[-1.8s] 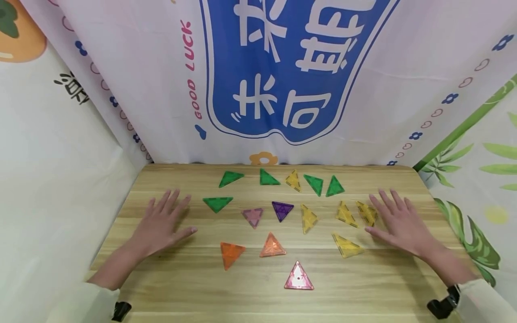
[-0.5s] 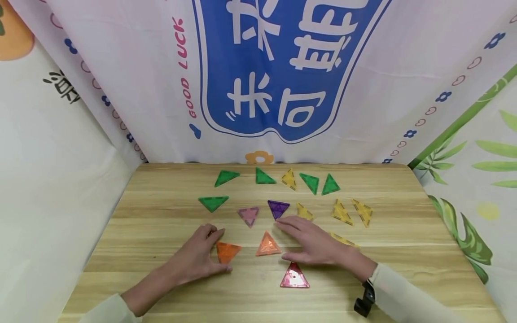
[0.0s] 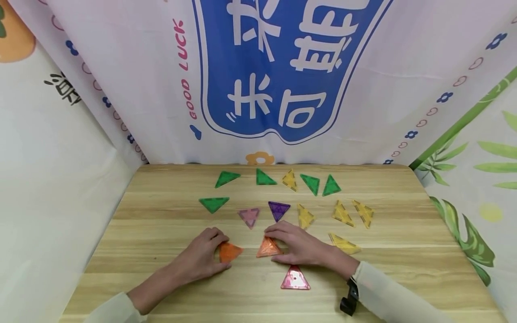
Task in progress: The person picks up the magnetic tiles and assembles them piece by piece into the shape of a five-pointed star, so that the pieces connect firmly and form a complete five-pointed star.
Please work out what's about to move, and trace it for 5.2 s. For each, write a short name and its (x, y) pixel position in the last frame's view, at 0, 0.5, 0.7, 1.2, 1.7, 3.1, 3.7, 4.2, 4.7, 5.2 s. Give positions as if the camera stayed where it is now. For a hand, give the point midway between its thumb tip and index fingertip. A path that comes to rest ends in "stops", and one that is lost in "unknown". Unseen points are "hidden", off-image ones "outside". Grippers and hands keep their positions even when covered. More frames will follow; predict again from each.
orange triangular magnetic tile: (229, 252) (238, 251) (240, 252) (244, 252) (248, 252) (250, 256) (242, 270) (242, 274) (252, 274) (255, 274)
orange triangular magnetic tile: (268, 248) (267, 248) (263, 248) (258, 249) (260, 248) (259, 252) (252, 258) stops
red triangular magnetic tile: (295, 279) (295, 279) (295, 279) (295, 279) (294, 279) (273, 255) (269, 251) (260, 246) (256, 242) (256, 242)
purple triangular magnetic tile: (279, 210) (279, 210) (279, 210) (279, 210) (279, 210) (277, 210) (276, 211) (282, 232) (275, 242) (271, 241)
left hand: (223, 253) (231, 248) (235, 248) (243, 251) (248, 250) (259, 252) (254, 252) (245, 253) stops
right hand: (261, 246) (258, 244) (254, 244) (262, 252) (284, 278) (274, 215) (268, 215) (272, 235) (264, 246) (259, 241)

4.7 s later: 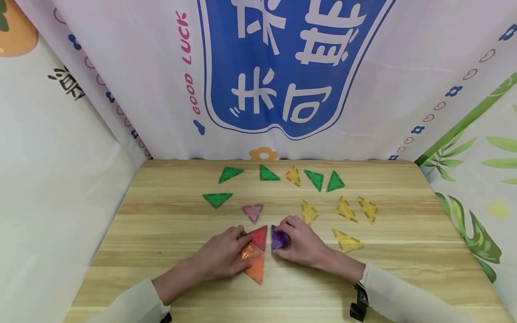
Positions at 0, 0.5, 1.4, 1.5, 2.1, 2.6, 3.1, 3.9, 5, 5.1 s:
orange triangular magnetic tile: (256, 269) (258, 270) (254, 271) (254, 271) (256, 258) (258, 250) stops
orange triangular magnetic tile: (250, 252) (252, 253) (248, 255) (248, 255) (249, 245) (250, 237) stops
red triangular magnetic tile: (259, 238) (260, 237) (256, 239) (256, 239) (256, 229) (256, 220) (256, 220) (253, 224) stops
purple triangular magnetic tile: (279, 238) (274, 236) (270, 238) (270, 238) (268, 228) (269, 220) stops
pink triangular magnetic tile: (253, 211) (253, 211) (252, 212) (251, 212) (263, 209) (277, 234) (272, 249) stops
left hand: (246, 249) (247, 250) (245, 251) (244, 252) (244, 242) (245, 234) (246, 233) (234, 221) (209, 202) (209, 202)
right hand: (268, 241) (263, 237) (247, 215) (246, 215) (259, 213) (270, 236) (269, 251) (261, 218) (225, 175) (224, 175)

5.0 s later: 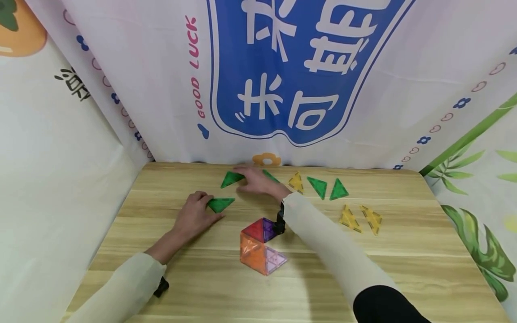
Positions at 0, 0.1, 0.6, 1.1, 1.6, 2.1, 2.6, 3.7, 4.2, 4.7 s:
green triangular magnetic tile: (220, 205) (219, 204) (219, 204) (219, 205) (227, 209) (229, 209) (232, 209) stops
green triangular magnetic tile: (231, 179) (231, 178) (233, 185) (236, 190) (238, 196) (237, 202) (239, 201) (242, 204) stops
left hand: (211, 206) (211, 206) (210, 206) (209, 205) (217, 206) (220, 207) (227, 196) (264, 179) (265, 179) (260, 181)
right hand: (228, 180) (227, 179) (227, 183) (230, 190) (234, 196) (231, 200) (255, 199) (290, 182) (286, 183) (282, 181)

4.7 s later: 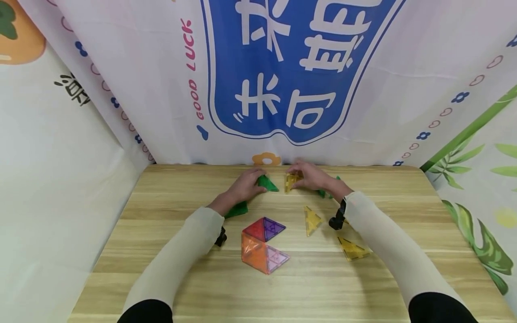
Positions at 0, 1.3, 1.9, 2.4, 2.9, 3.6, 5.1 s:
green triangular magnetic tile: (267, 184) (264, 201) (264, 202) (267, 202) (263, 201) stops
yellow triangular magnetic tile: (291, 181) (277, 198) stops
yellow triangular magnetic tile: (312, 220) (312, 220) (312, 220) (312, 220) (312, 220) (312, 221) (316, 237)
yellow triangular magnetic tile: (352, 249) (352, 249) (352, 249) (352, 249) (352, 249) (352, 250) (340, 270)
left hand: (260, 181) (258, 196) (258, 197) (276, 201) (299, 213) (311, 224) (310, 228)
right hand: (282, 180) (273, 194) (271, 198) (295, 208) (322, 229) (338, 256) (333, 274)

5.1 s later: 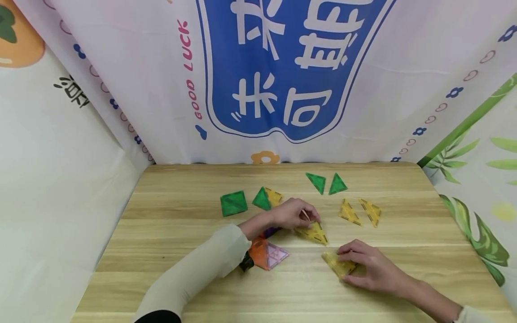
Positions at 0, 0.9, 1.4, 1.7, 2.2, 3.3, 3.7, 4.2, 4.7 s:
green triangular magnetic tile: (317, 182) (317, 182) (317, 182) (317, 182) (317, 182) (320, 184) (319, 185) (313, 191) (307, 201)
yellow triangular magnetic tile: (314, 233) (321, 253) (327, 260) stops
yellow triangular magnetic tile: (339, 266) (334, 281) stops
yellow triangular magnetic tile: (372, 212) (372, 212) (372, 212) (372, 212) (372, 212) (372, 212) (372, 213) (372, 213) (360, 213)
left hand: (309, 224) (313, 246) (319, 254) (318, 253) (312, 210) (315, 185) (313, 185) (309, 192) (305, 200)
right hand: (331, 270) (328, 288) (328, 288) (328, 287) (346, 241) (359, 216) (363, 219) (362, 219) (354, 218)

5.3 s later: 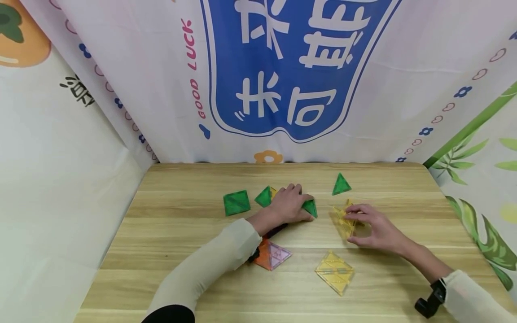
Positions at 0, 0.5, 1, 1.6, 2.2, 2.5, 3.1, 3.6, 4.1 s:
yellow triangular magnetic tile: (349, 206) (349, 206) (349, 206) (349, 206) (349, 206) (349, 206) (350, 213) (357, 218) (361, 222)
yellow triangular magnetic tile: (344, 224) (340, 224) (340, 225) (333, 223) (323, 217) (319, 215) stops
left hand: (306, 207) (303, 210) (302, 212) (298, 214) (298, 217) (297, 215) (303, 207) (326, 198) (333, 203)
right hand: (339, 229) (333, 229) (333, 230) (325, 229) (314, 224) (309, 222) (330, 212) (341, 220) (346, 227)

